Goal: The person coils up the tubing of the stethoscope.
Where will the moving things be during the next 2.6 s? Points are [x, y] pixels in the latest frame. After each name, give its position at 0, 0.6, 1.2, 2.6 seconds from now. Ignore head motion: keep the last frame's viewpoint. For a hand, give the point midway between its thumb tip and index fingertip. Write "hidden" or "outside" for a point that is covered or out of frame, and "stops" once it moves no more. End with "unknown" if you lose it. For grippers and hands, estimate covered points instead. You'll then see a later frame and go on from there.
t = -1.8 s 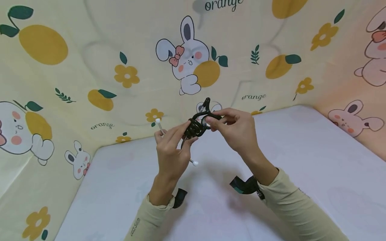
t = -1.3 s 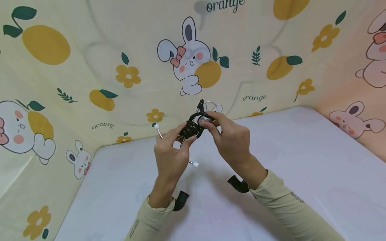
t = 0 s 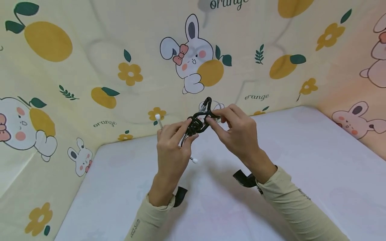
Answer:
black stethoscope: [198, 123] [201, 133] [204, 142] [204, 154]
left hand: [198, 127] [199, 134] [204, 144] [202, 154]
right hand: [214, 117] [213, 129] [218, 142] [219, 151]

